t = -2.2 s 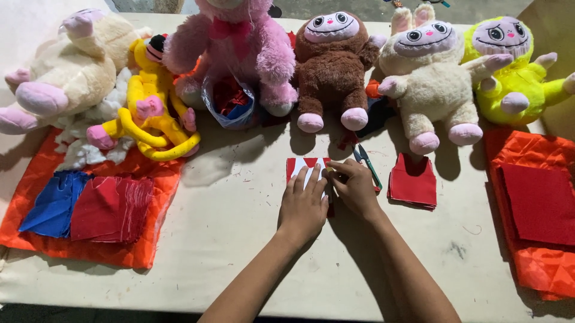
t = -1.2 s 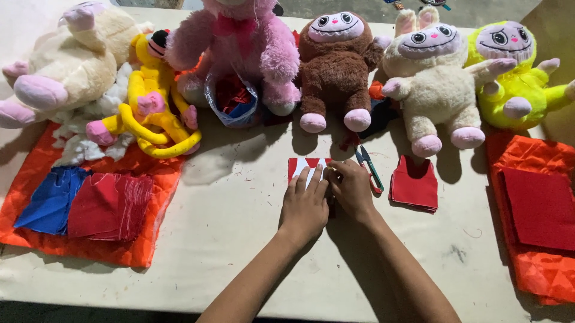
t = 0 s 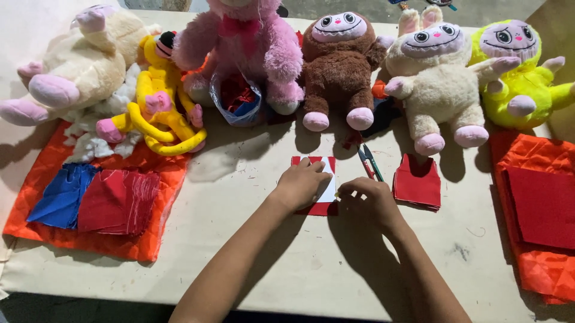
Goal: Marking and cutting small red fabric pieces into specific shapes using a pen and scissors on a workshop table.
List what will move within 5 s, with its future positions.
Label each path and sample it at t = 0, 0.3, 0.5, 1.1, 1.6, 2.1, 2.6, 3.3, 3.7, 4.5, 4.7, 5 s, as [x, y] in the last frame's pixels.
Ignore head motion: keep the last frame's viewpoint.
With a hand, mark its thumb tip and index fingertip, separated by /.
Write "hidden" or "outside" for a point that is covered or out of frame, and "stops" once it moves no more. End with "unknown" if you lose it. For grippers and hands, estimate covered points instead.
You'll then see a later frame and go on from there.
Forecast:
small yellow marking chalk: [337, 193] [339, 198] hidden hidden hidden hidden hidden [366, 156] [368, 155] [355, 157] [333, 157] hidden
left hand: [313, 194]/[327, 181] [309, 190]/[326, 182] [310, 190]/[326, 183] [307, 196]/[323, 184] [304, 192]/[322, 182] [303, 194]/[322, 181] [303, 187]/[324, 183] [307, 192]/[322, 185] [324, 194]/[326, 180] [326, 194]/[326, 179] [328, 202]/[327, 180] [329, 211]/[329, 202]
right hand: [345, 197]/[337, 192] [348, 200]/[339, 195] [346, 201]/[339, 198] [343, 200]/[336, 195] [337, 199]/[335, 195] [314, 204]/[312, 199] [296, 204]/[299, 209] [370, 158]/[373, 155] [370, 159]/[374, 155] [360, 160]/[359, 155] [336, 159]/[331, 156] [300, 183]/[293, 182]

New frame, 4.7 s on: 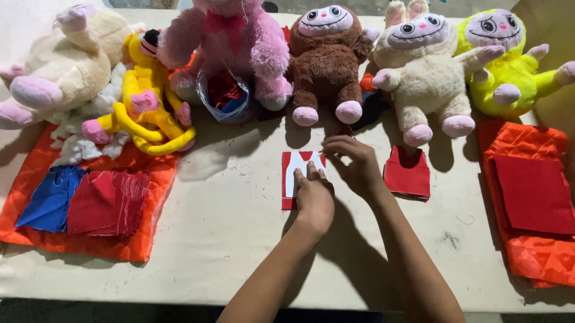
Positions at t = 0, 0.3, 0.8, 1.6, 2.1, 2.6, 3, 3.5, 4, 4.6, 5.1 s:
small yellow marking chalk: [322, 152] hidden hidden hidden hidden hidden hidden hidden [304, 149] [300, 151] hidden
left hand: [319, 197]/[318, 175] [321, 206]/[321, 197] [316, 203]/[314, 210] [320, 207]/[316, 212] [321, 206]/[315, 201] [321, 204]/[318, 174] [321, 202]/[320, 173] [318, 202]/[320, 174] [321, 205]/[311, 194] [323, 202]/[309, 194] [318, 206]/[317, 176]
right hand: [325, 153]/[320, 150] [290, 179]/[283, 178] [288, 194]/[283, 197] [284, 179]/[286, 184] [285, 166]/[288, 170] [294, 156]/[295, 159] [295, 148]/[295, 155] [296, 143]/[294, 148] [307, 150]/[301, 147] [304, 151]/[300, 151] [305, 150]/[308, 156]

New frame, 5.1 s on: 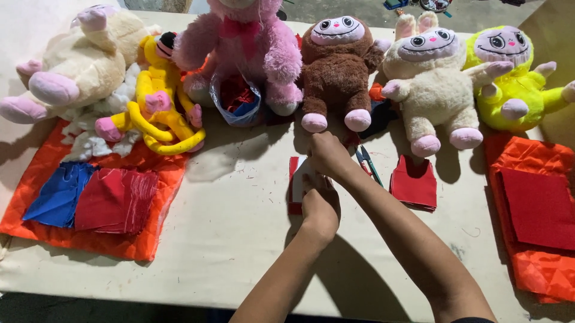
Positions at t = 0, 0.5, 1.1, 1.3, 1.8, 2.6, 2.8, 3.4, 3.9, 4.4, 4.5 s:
white paper vest template: [300, 180] [300, 180] [300, 180] [300, 180] [300, 180] [293, 181] [278, 171] [273, 148] stops
small yellow marking chalk: hidden hidden hidden hidden hidden [347, 145] [340, 148] [325, 153] [267, 144] stops
left hand: [325, 211]/[325, 181] [329, 207]/[326, 191] [326, 206]/[322, 209] [326, 204]/[324, 211] [325, 209]/[320, 202] [314, 206]/[304, 188] [285, 187]/[275, 174] [299, 150]/[296, 138] [294, 149]/[296, 147] [318, 166]/[320, 158] [315, 163]/[320, 153]
right hand: [314, 155]/[317, 161] [319, 160]/[319, 166] [321, 166]/[321, 171] [324, 165]/[326, 172] [329, 144]/[324, 145] [352, 149]/[351, 143] [345, 150]/[346, 144] [331, 158]/[330, 149] [332, 159]/[332, 152] [347, 156]/[345, 151] [346, 157]/[344, 151]

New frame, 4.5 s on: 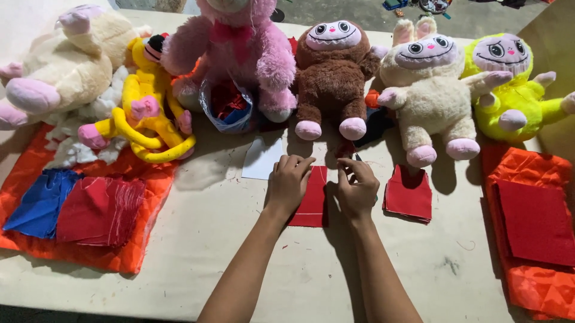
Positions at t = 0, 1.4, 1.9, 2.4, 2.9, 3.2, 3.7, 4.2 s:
small red fabric piece: [312, 197] [309, 196] [302, 184] [307, 177] [303, 178] [307, 180] [307, 181] [311, 176]
red and green thread snips: [359, 161] [354, 168] [354, 162] [347, 169] [338, 168] [336, 169] [342, 165] [340, 163]
left hand: [309, 171]/[313, 160] [307, 178]/[306, 173] [298, 166]/[282, 154] [293, 159]/[281, 155] [309, 175]/[306, 153] [314, 191]/[313, 153] [314, 191]/[316, 153] [315, 184]/[316, 157]
right hand: [340, 166]/[338, 160] [356, 175]/[362, 160] [358, 161]/[352, 161] [320, 168]/[323, 163] [310, 171]/[312, 164] [305, 176]/[318, 161] [315, 167]/[321, 158] [325, 166]/[322, 161]

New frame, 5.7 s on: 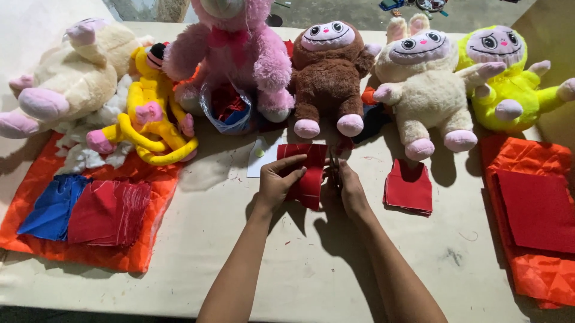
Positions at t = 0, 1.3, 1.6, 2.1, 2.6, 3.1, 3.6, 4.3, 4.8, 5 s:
left hand: [308, 170]/[306, 155] [315, 173]/[310, 148] [316, 174]/[310, 148] [318, 175]/[312, 149] [319, 176]/[312, 148] [320, 177]/[313, 149] [322, 178]/[314, 149] [325, 181]/[317, 151] stops
right hand: [343, 158]/[321, 161] [332, 164]/[323, 175] [333, 165]/[323, 173] [334, 164]/[324, 169] [331, 161]/[319, 167] [335, 163]/[323, 166] [336, 165]/[325, 167] [337, 163]/[331, 182] stops

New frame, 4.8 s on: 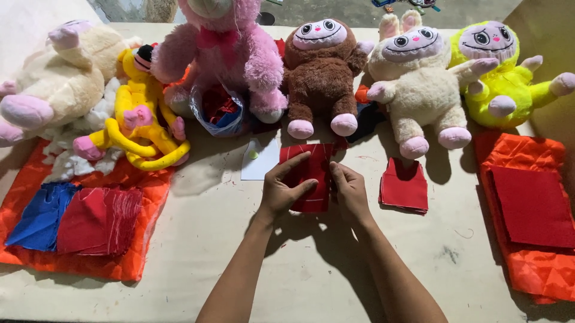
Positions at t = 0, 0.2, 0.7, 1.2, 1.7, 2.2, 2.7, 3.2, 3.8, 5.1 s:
small red fabric piece: [307, 177] [309, 178] [312, 180] [313, 183] [313, 183] [313, 183] [312, 184] [299, 181] [295, 180] [301, 174]
red and green thread snips: [332, 176] [333, 176] [336, 177] [337, 177] [337, 177] [336, 176] [337, 175] [322, 174] [316, 177] [335, 167]
left hand: [319, 183]/[310, 151] [321, 185]/[313, 153] [324, 186]/[316, 154] [325, 188]/[318, 156] [326, 189]/[319, 156] [325, 191]/[319, 157] [325, 191]/[319, 157] [307, 168]/[300, 150] [273, 149]/[275, 153] [293, 159]/[292, 156]
right hand: [332, 162]/[327, 182] [333, 160]/[328, 182] [338, 159]/[331, 179] [339, 158]/[333, 179] [338, 158]/[331, 179] [338, 160]/[332, 180] [338, 157]/[333, 178] [319, 171]/[318, 178] [311, 179]/[314, 175] [320, 171]/[321, 162]

